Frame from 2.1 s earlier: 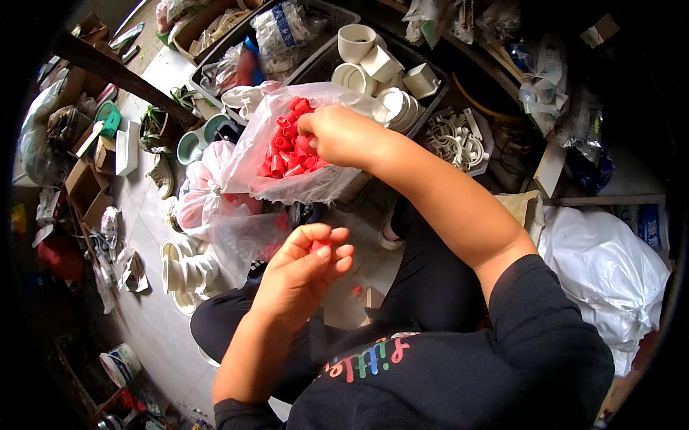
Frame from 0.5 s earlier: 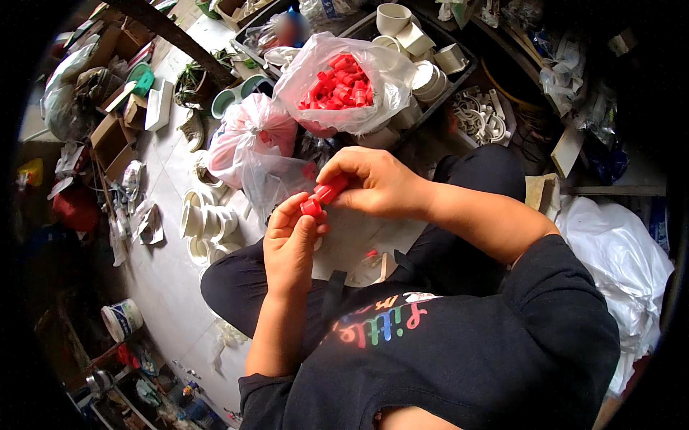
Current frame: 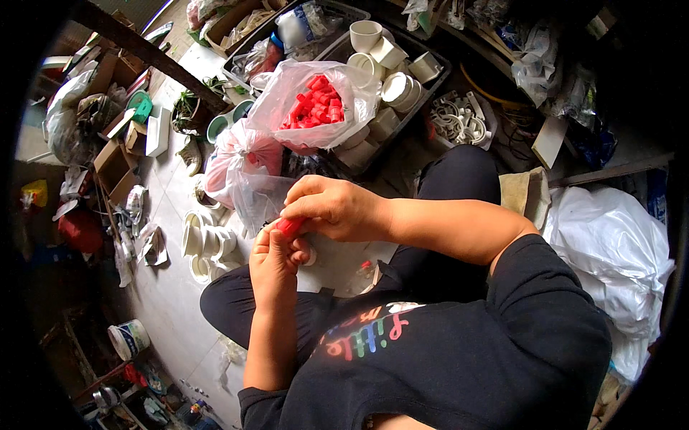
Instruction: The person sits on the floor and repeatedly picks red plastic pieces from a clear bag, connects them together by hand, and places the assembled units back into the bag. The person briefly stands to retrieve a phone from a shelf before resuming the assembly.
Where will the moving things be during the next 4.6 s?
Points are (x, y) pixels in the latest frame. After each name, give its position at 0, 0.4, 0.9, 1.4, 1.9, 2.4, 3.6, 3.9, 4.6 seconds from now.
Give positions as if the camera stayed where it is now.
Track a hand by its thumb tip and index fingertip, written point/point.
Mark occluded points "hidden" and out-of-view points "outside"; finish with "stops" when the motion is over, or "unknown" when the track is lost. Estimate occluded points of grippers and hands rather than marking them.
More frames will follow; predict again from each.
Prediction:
red plastic pipe coupling: (295, 221) (293, 214) (292, 205) (295, 204) (295, 207) stops
left hand: (277, 231)/(286, 218) (286, 228)/(279, 208) (272, 219)/(272, 203) (277, 221)/(276, 205) (279, 222)/(277, 206) (280, 223)/(278, 206) (278, 224)/(282, 210) (280, 223)/(285, 210) (75, 269)/(60, 159)
right hand: (305, 227)/(287, 216) (294, 213)/(298, 203) (303, 220)/(295, 197) (296, 223)/(288, 200) (294, 213)/(287, 179) (302, 221)/(293, 197) (299, 222)/(294, 206) (299, 225)/(291, 205) (304, 220)/(299, 202)

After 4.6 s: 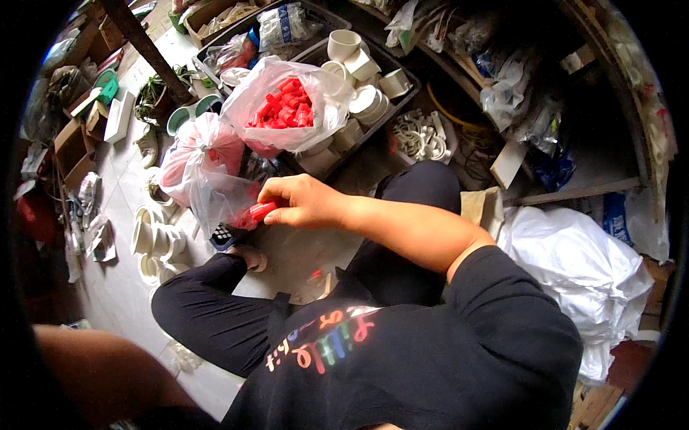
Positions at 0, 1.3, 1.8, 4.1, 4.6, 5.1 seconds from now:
small clear plastic bag: (224, 202) (224, 202) (235, 194) (243, 218) (234, 205) (273, 202)
red plastic pipe coupling: (263, 211) (255, 193) (314, 93) hidden hidden hidden
handful of small red fittings: hidden hidden hidden hidden (193, 202) (254, 230)
right hand: (270, 220)/(266, 202) (265, 198)/(259, 182) (314, 99)/(312, 92) unknown

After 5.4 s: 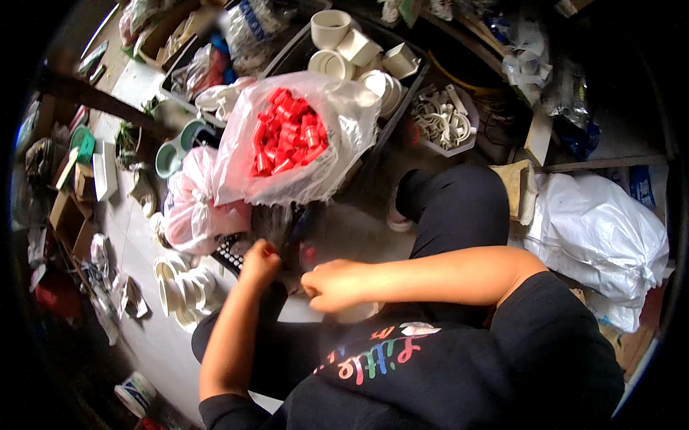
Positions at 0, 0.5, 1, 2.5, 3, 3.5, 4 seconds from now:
large clear bag of red fittings: (293, 137) (293, 137) (293, 137) (299, 130) (293, 160) (285, 148) (284, 152)
handful of small red fittings: (297, 278) (296, 243) (264, 212) (239, 212) (282, 210) (271, 226) (256, 249)
left hand: (275, 256)/(273, 250) (276, 215)/(305, 212) (253, 193)/(262, 158) (234, 213)/(224, 161) (283, 215)/(281, 180) (262, 221)/(269, 193) (272, 265)/(284, 222)
right hand: (314, 310)/(315, 301) (317, 148)/(314, 148) (278, 136)/(271, 136) (280, 111)/(269, 112) (282, 115)/(274, 116) (277, 116)/(271, 117) (280, 102)/(267, 106)

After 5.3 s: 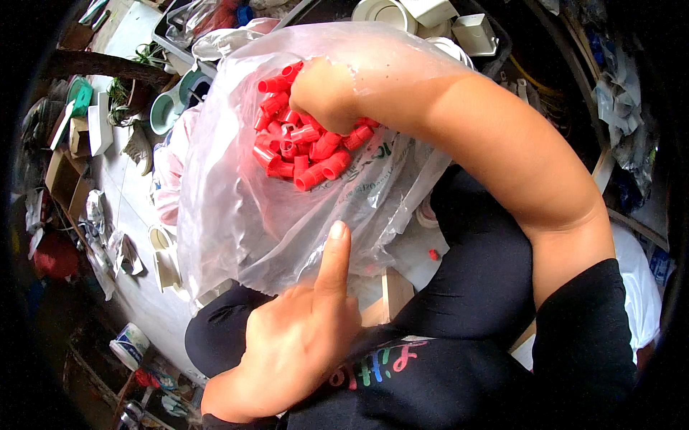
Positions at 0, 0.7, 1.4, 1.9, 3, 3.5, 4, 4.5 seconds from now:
large clear bag of red fittings: (307, 156) (308, 167) (314, 158) (310, 140) (311, 151) (307, 152) (309, 155) (315, 135)
left hand: (336, 306)/(330, 235) (337, 299)/(346, 269) (316, 285)/(323, 261) (296, 285)/(301, 266) (300, 287)/(304, 267) (304, 287)/(307, 266) stops
right hand: (330, 107)/(318, 102) (322, 139)/(310, 130) (320, 110)/(309, 97) (286, 239)/(275, 234) (327, 97)/(308, 95) (317, 89)/(290, 82) (277, 126)/(265, 122) (288, 50)/(279, 56)

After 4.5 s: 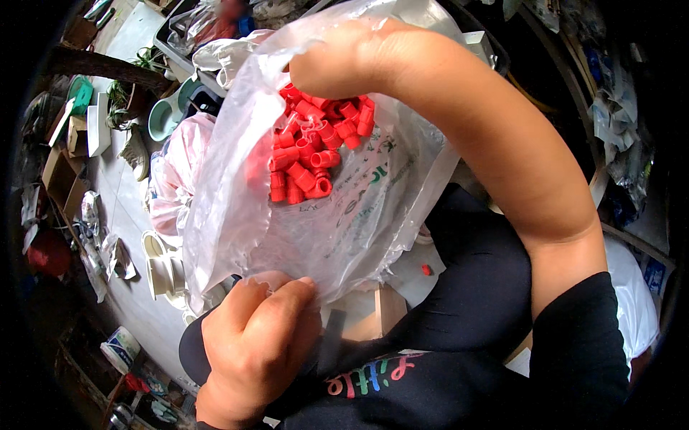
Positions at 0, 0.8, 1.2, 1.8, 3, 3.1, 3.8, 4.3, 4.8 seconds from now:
large clear bag of red fittings: (314, 156) (305, 139) (325, 146) (304, 168) (303, 168) (299, 170) (308, 159) (315, 162) (315, 162)
handful of small red fittings: hidden hidden hidden hidden hidden hidden hidden (244, 323) (270, 294)
left hand: (298, 300)/(305, 286) (298, 299)/(304, 286) (311, 313)/(317, 305) (284, 302)/(286, 293) (289, 301)/(287, 287) (290, 298)/(288, 285) (289, 296)/(286, 290) (264, 318)/(248, 299) (296, 295)/(296, 283)
right hand: (290, 67)/(281, 71) (295, 206)/(278, 192) (327, 271)/(325, 262) (311, 100)/(295, 90) (356, 156)/(328, 143) (356, 132)/(324, 116) (357, 77)/(306, 45) (561, 408)/(575, 405) unknown

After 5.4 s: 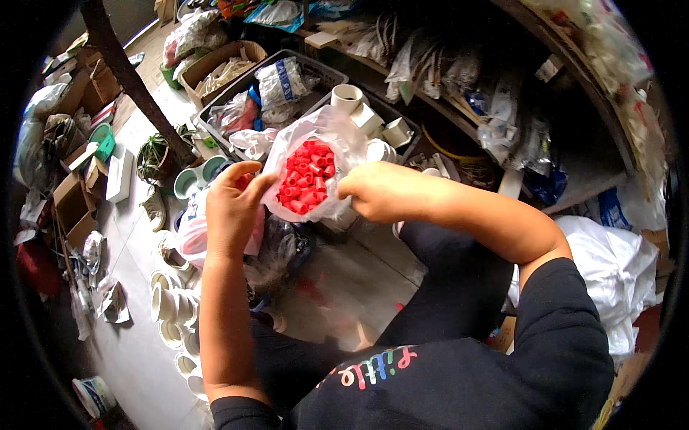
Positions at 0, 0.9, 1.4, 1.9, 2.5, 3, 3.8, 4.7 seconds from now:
large clear bag of red fittings: (310, 170) (302, 181) (312, 191) (320, 173) stops
handful of small red fittings: (244, 181) (240, 166) (225, 175) (308, 269) (348, 303) (362, 306) (358, 305) (364, 302)
red plastic pipe coupling: hidden hidden hidden (343, 237) (420, 260) (413, 291) (394, 296) (396, 299)
left hand: (270, 179)/(259, 177) (261, 155)/(258, 160) (241, 157)/(246, 159) (317, 267)/(318, 254) (346, 290)/(353, 265) (349, 297)/(353, 281) (368, 305)/(362, 287) (374, 315)/(366, 289)
right hand: (358, 201)/(347, 198) (311, 164)/(305, 156) (301, 163)/(296, 157) (354, 234)/(334, 227) (420, 277)/(415, 262) (417, 301)/(410, 285) (400, 304)/(400, 292) (399, 317)/(399, 290)

